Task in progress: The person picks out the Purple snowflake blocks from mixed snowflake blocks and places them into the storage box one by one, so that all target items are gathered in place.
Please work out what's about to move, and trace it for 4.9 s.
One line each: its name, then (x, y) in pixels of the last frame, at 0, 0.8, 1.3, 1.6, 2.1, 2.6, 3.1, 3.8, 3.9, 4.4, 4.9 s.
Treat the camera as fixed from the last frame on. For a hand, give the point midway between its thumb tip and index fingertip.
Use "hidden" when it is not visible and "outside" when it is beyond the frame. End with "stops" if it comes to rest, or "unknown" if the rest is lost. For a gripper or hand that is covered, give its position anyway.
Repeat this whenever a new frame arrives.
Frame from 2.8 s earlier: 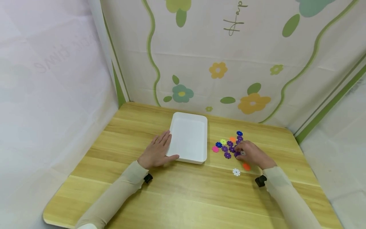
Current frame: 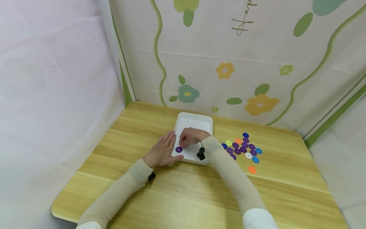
purple snowflake block: (234, 156) (234, 156) (234, 156) (233, 157) (234, 156) (232, 150) (215, 139) (186, 138) (184, 139) (182, 142) (181, 142)
right hand: (181, 147) (219, 146) (235, 160) (233, 160) (233, 159) (236, 150) (219, 139) (188, 138) (186, 139) (183, 141) (187, 139)

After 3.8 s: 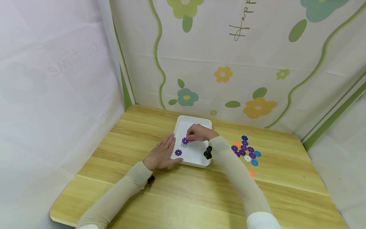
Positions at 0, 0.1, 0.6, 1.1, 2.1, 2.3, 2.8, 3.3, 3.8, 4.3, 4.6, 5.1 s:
purple snowflake block: (229, 153) (229, 153) (229, 153) (229, 153) (229, 153) (229, 153) (229, 154) (229, 153) (227, 151) (219, 137) (208, 132) (189, 131)
right hand: (187, 141) (185, 141) (183, 144) (186, 142) (228, 150) (231, 154) (230, 155) (229, 154) (230, 151) (222, 138) (210, 132) (191, 131)

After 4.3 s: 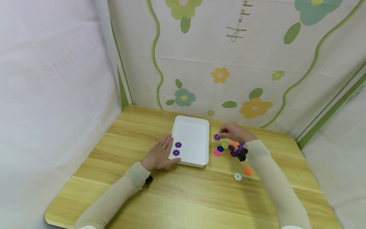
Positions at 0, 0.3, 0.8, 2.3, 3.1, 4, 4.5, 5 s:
purple snowflake block: (217, 137) (205, 132) (187, 131) (181, 138) stops
purple snowflake block: (234, 154) (234, 154) (234, 154) (234, 154) (234, 154) (234, 153) (233, 153) (222, 140)
right hand: (220, 137) (208, 132) (189, 131) (189, 135) (228, 144) (234, 156) (233, 154) (224, 140)

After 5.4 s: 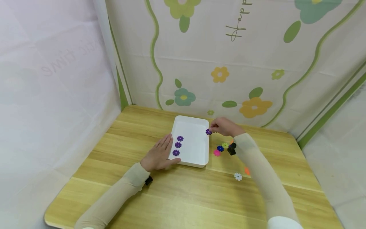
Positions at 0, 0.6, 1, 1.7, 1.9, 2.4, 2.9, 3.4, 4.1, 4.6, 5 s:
purple snowflake block: (209, 132) (191, 129) (186, 130) (183, 132) stops
purple snowflake block: (232, 147) (232, 147) (232, 147) (232, 147) (232, 147) (232, 147) (232, 147) (232, 147) (231, 147) (227, 140) (217, 130)
right hand: (211, 132) (193, 129) (188, 129) (185, 133) (186, 133) (195, 130) (219, 136) (235, 148) (232, 150) (229, 140) (219, 130)

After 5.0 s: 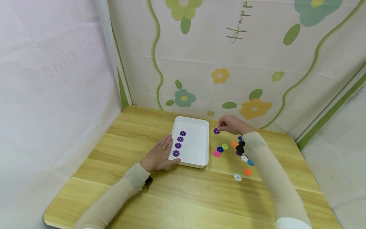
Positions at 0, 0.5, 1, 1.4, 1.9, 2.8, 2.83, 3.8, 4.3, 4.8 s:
purple snowflake block: (217, 131) (199, 125) (189, 126) (186, 126) stops
right hand: (219, 131) (202, 125) (191, 125) (188, 125) (187, 126) (214, 124) (217, 124) (246, 145) stops

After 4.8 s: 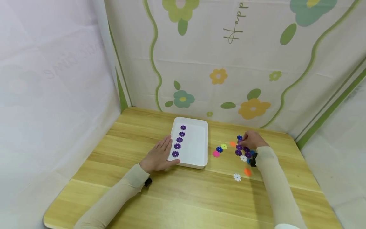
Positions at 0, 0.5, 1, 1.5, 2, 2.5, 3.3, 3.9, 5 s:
purple snowflake block: (240, 142) (240, 141) (227, 138) (200, 147) (196, 157) stops
right hand: (243, 145) (243, 141) (229, 138) (201, 146) (196, 157) (196, 155) (238, 143) (250, 148) (247, 145)

